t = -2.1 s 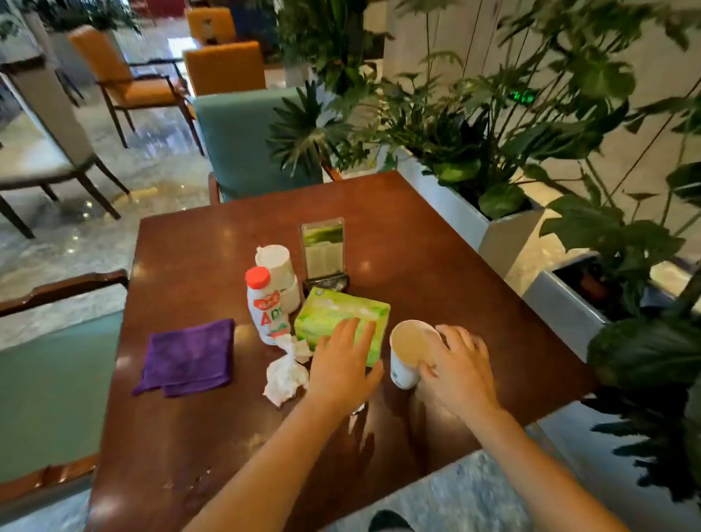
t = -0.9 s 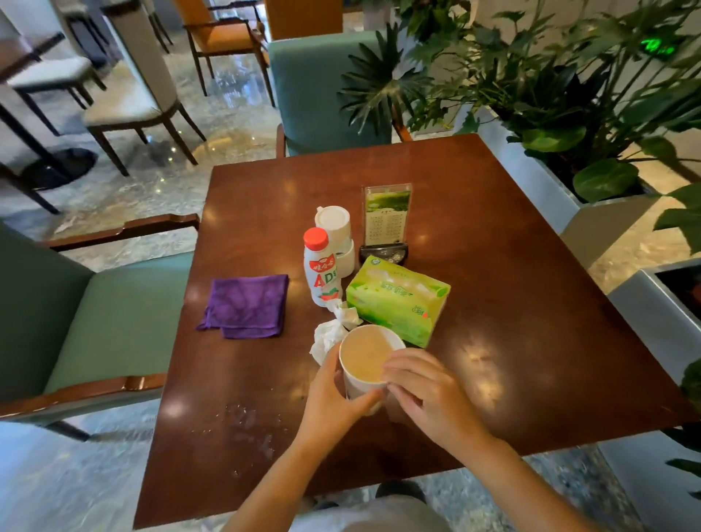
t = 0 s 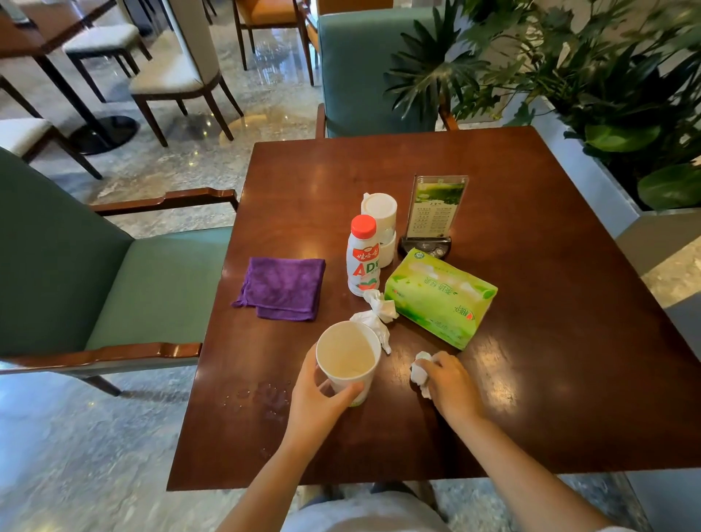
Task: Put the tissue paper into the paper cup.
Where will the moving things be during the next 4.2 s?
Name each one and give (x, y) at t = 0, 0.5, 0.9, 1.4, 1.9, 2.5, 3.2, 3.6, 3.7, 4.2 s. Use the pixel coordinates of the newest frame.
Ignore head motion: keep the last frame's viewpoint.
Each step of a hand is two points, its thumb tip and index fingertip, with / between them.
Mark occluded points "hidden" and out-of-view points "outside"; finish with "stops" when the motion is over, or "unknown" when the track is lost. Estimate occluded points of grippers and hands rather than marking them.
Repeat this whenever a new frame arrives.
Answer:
white paper cup: (349, 360) (355, 359) (345, 355) (313, 354) (311, 358) (325, 355) (325, 356) (313, 359) stops
crumpled white tissue: (421, 373) (362, 339) (342, 362) (310, 363) (307, 365) hidden hidden hidden hidden hidden
crumpled white tissue: (372, 326) (372, 326) (372, 326) (357, 330) (370, 355) (328, 339) (319, 353) (313, 357) stops
crumpled white tissue: (380, 305) (380, 305) (380, 305) (380, 305) (380, 305) (380, 305) (380, 305) (380, 305) (360, 311) (371, 334)
left hand: (361, 384)/(332, 338) (375, 384)/(349, 334) (363, 378)/(333, 334) (331, 379)/(294, 338) (329, 382)/(293, 342) (346, 369)/(314, 326) (342, 377)/(313, 335) (332, 381)/(293, 340) stops
right hand: (432, 369)/(421, 358) (377, 343)/(362, 325) (364, 369)/(354, 355) (362, 351)/(349, 324) (386, 362)/(376, 358) (354, 347)/(335, 328) (333, 371)/(331, 363) (364, 338)/(353, 307) (362, 338)/(349, 310) (389, 340)/(381, 338)

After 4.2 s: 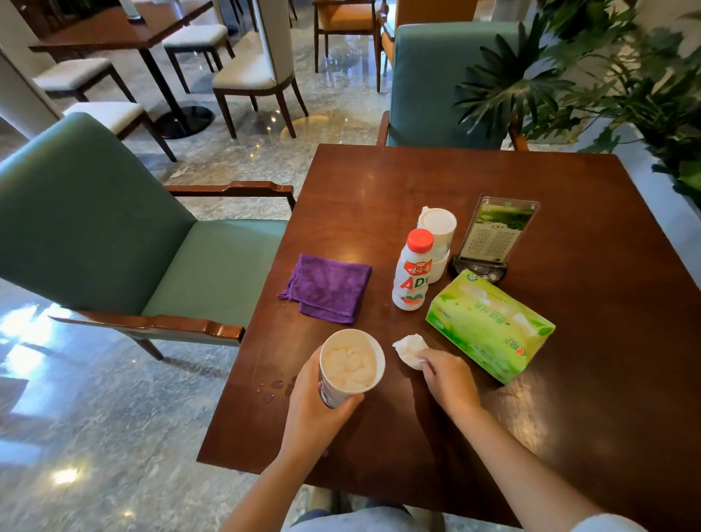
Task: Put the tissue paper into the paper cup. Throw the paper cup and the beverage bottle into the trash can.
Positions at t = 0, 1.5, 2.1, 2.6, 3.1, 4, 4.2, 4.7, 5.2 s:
white paper cup: (350, 366) (367, 355) (350, 352) (315, 347) (156, 341) (114, 390) (149, 395) (228, 420) (237, 413)
crumpled white tissue: (411, 350) (373, 411) (386, 416) (329, 384) outside outside (48, 364) hidden hidden
red-capped beverage bottle: (413, 271) (413, 271) (411, 276) (387, 301) (219, 336) (141, 389) (183, 403) (248, 425) (252, 426)
left hand: (368, 393)/(334, 343) (381, 383)/(350, 331) (372, 381)/(333, 329) (334, 370)/(292, 328) (175, 366)/(131, 325) (122, 408)/(108, 378) (156, 411)/(145, 382) (226, 434)/(225, 407) (234, 435)/(234, 411)
right hand: (428, 360)/(420, 356) (422, 322)/(413, 312) (415, 260)/(403, 233) (383, 289)/(380, 261) (218, 320)/(212, 284) (139, 399)/(139, 381) (184, 410)/(185, 392) (245, 433)/(247, 419) (254, 436)/(254, 425)

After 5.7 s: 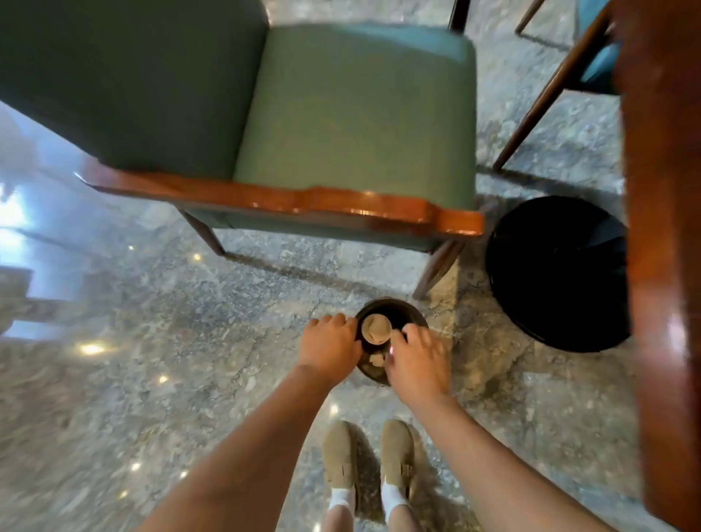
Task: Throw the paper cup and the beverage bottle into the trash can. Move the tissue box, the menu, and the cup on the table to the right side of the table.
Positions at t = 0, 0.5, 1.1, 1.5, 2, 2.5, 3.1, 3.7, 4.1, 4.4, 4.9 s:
left hand: (360, 333)/(350, 320) (437, 337)/(404, 286) unknown
right hand: (387, 354)/(392, 329) (515, 372)/(534, 319) outside unknown

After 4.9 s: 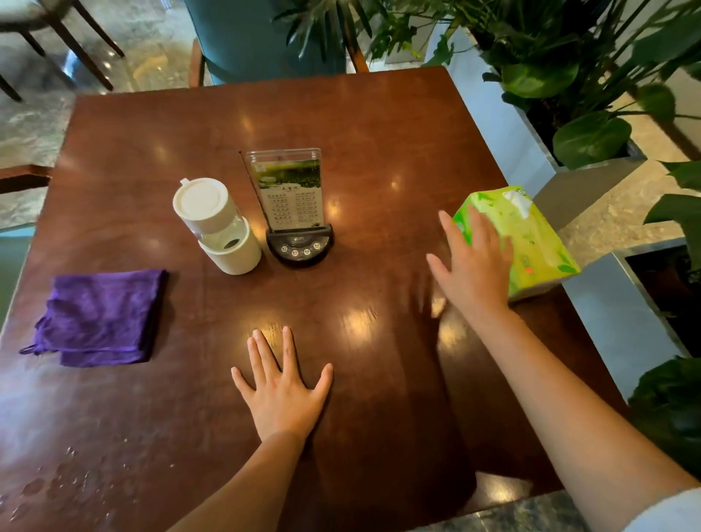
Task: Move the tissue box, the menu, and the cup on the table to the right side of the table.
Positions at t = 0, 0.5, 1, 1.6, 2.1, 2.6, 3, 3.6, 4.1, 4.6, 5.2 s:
acrylic menu stand: (291, 205) (291, 205) (317, 207) (439, 187) (450, 188) stops
white lidded tumbler: (218, 226) (218, 226) (218, 226) (218, 226) (218, 226) (218, 226) (218, 226) (230, 229) (395, 244) (474, 258) (467, 263)
right hand: (424, 250)/(439, 207) (308, 184)/(289, 142) (338, 169)/(327, 153) (475, 151)/(468, 135) (467, 195)/(479, 141) (319, 253)/(319, 205) (211, 241)/(185, 188) (225, 244)/(214, 214) (384, 260)/(390, 220) (470, 260)/(483, 225) (459, 265)/(477, 223)

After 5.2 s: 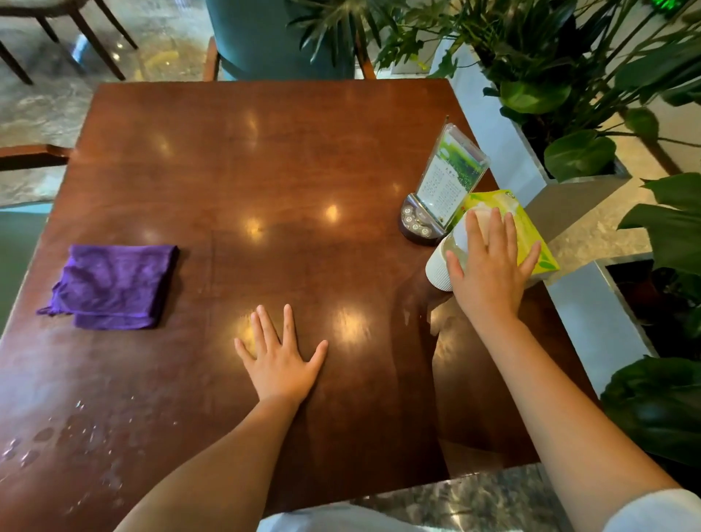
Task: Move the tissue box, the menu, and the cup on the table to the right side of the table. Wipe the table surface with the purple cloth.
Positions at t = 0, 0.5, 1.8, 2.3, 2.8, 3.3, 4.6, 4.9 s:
purple cloth: (113, 285) (113, 285) (166, 283) (214, 329) (208, 375) (272, 332) (135, 397) (9, 475)
left hand: (324, 338)/(284, 303) (240, 315)/(231, 319) (160, 282)/(167, 268) (202, 337)/(217, 304) (93, 339)/(110, 303) (70, 344)/(90, 304) (60, 346)/(84, 309) (60, 348)/(85, 310)
right hand: (451, 253)/(469, 216) (276, 294)/(272, 281) (196, 281)/(193, 274) (239, 348)/(244, 313) (191, 383)/(188, 343) (246, 335)/(278, 296) (102, 390)/(143, 355) outside

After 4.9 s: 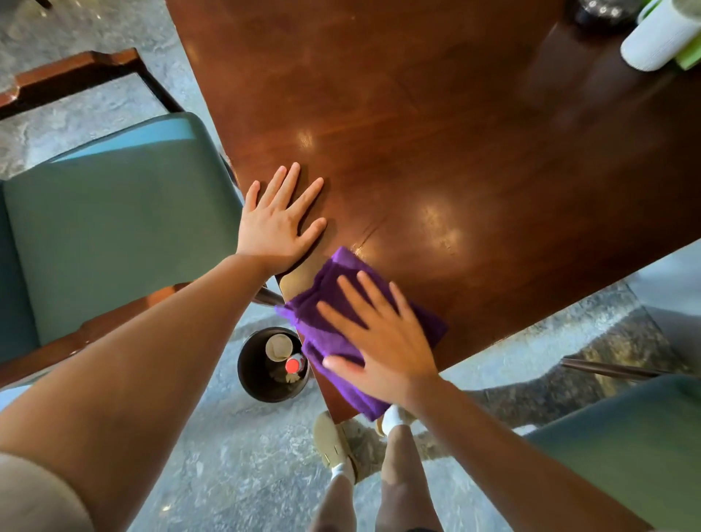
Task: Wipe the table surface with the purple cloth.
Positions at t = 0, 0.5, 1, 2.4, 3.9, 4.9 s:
purple cloth: (356, 329) (338, 379) (412, 219) (381, 266) (285, 98) (270, 102)
left hand: (321, 217)/(318, 178) (322, 215)/(317, 176) (319, 214)/(316, 177) (384, 294)/(383, 263) (271, 97)/(260, 84) (288, 122)/(261, 96)
right hand: (326, 354)/(321, 300) (325, 383)/(313, 364) (408, 204)/(395, 202) (408, 284)/(398, 257) (301, 66)/(299, 80) (293, 114)/(273, 81)

